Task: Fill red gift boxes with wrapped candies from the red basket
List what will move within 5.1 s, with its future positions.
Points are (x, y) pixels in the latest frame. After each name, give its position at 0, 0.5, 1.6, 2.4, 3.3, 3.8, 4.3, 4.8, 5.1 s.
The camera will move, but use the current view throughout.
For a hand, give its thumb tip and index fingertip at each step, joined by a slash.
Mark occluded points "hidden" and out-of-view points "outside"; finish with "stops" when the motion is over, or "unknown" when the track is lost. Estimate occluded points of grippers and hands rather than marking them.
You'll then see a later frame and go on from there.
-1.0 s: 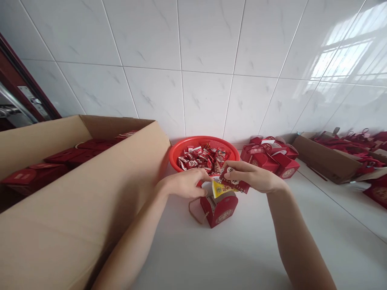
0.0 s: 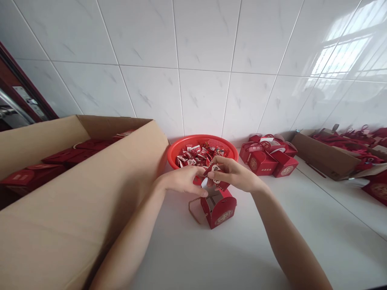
red gift box with rope handles: (218, 208) (219, 209) (219, 210) (219, 208) (217, 204) (216, 209) (217, 209) (227, 208) (228, 207)
bunch of red and yellow wrapped candies: (218, 178) (220, 178) (217, 197) (216, 202) hidden hidden hidden hidden hidden
left hand: (207, 195)/(210, 185) (209, 197)/(214, 178) (207, 200)/(218, 181) (206, 200)/(216, 175) (205, 191)/(211, 178) (208, 193)/(214, 190) (221, 198)/(212, 200) (224, 201)/(230, 199) (225, 199)/(229, 194)
right hand: (209, 175)/(212, 175) (216, 182)/(224, 179) (216, 196)/(212, 195) (217, 180)/(218, 182) (231, 199)/(227, 195) (226, 200)/(226, 196) (224, 198)/(234, 195) (235, 183)/(233, 198) (242, 193)/(247, 203)

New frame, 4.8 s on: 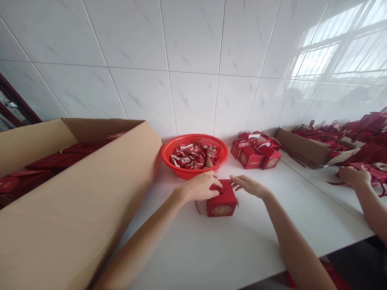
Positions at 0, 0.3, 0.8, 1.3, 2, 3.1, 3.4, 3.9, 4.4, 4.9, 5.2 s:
red gift box with rope handles: (221, 199) (221, 198) (222, 197) (221, 198) (220, 197) (221, 198) (222, 199) (222, 198) (221, 192) (217, 191) (224, 184)
left hand: (218, 192)/(223, 191) (218, 190)/(222, 187) (217, 191)/(221, 185) (218, 194)/(219, 191) (211, 196)/(215, 190) (213, 197)/(218, 192) (214, 197)/(220, 192) (215, 197)/(221, 188) (217, 165)/(219, 161) (225, 165)/(229, 153) (228, 176)/(222, 150)
right hand: (227, 176)/(226, 190) (233, 184)/(238, 193) (228, 187)/(226, 190) (227, 189)/(224, 188) (223, 191)/(221, 186) (222, 191)/(220, 187) (223, 191)/(221, 188) (223, 192)/(221, 186) (228, 168)/(227, 172) (213, 171)/(212, 160) (223, 158)/(223, 153)

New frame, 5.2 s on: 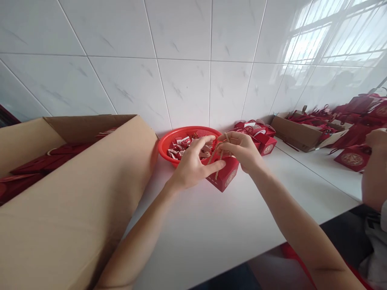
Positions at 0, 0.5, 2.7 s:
red gift box with rope handles: (223, 172) (224, 172) (294, 153)
left hand: (226, 163)/(218, 139) (228, 176)/(215, 143) (242, 192)/(233, 199)
right hand: (220, 146)/(219, 142) (228, 156)/(225, 147) (304, 132)/(306, 133)

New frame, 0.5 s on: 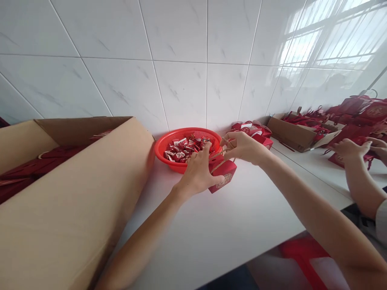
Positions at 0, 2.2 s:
red gift box with rope handles: (222, 173) (290, 153)
left hand: (226, 178)/(212, 144) (240, 193)/(231, 200)
right hand: (225, 158)/(222, 149) (299, 133)/(301, 134)

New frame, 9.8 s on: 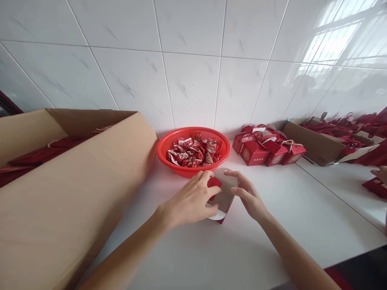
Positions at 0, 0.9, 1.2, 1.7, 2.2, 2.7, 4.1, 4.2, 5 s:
red gift box with gold emblem: (220, 199) (214, 203) (213, 207) (202, 204) (200, 200) stops
left hand: (215, 205)/(219, 202) (212, 193)/(212, 185) (211, 193)/(215, 192) (202, 190)/(205, 182) (198, 184)/(197, 183) (186, 146)/(188, 144) (194, 143)/(196, 144) (192, 147)/(193, 148) (192, 152)/(189, 154)
right hand: (231, 188)/(225, 176) (226, 190)/(219, 171) (221, 190)/(215, 173) (206, 186)/(200, 172) (205, 149)/(204, 151) (204, 146)/(203, 145) (203, 139)/(205, 141) (204, 139)/(207, 140) (206, 136)/(209, 141)

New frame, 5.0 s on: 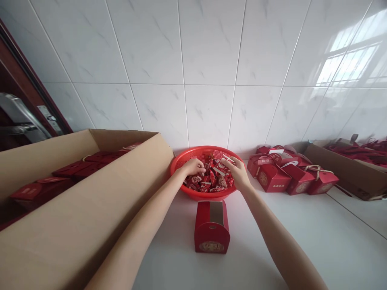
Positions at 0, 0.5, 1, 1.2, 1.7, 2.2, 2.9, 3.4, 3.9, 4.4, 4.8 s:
red and white wrapped candy: hidden hidden hidden hidden hidden hidden hidden hidden (204, 161) (202, 156) (217, 160)
left hand: (205, 172)/(202, 173) (206, 176)/(207, 176) (208, 180)/(207, 180) (209, 168)/(207, 173) (208, 175)/(208, 176) (203, 194)/(204, 187) (206, 186)/(202, 181) (211, 174)/(211, 169) (209, 165)/(208, 164) (205, 154)/(204, 152) (216, 156)/(214, 155)

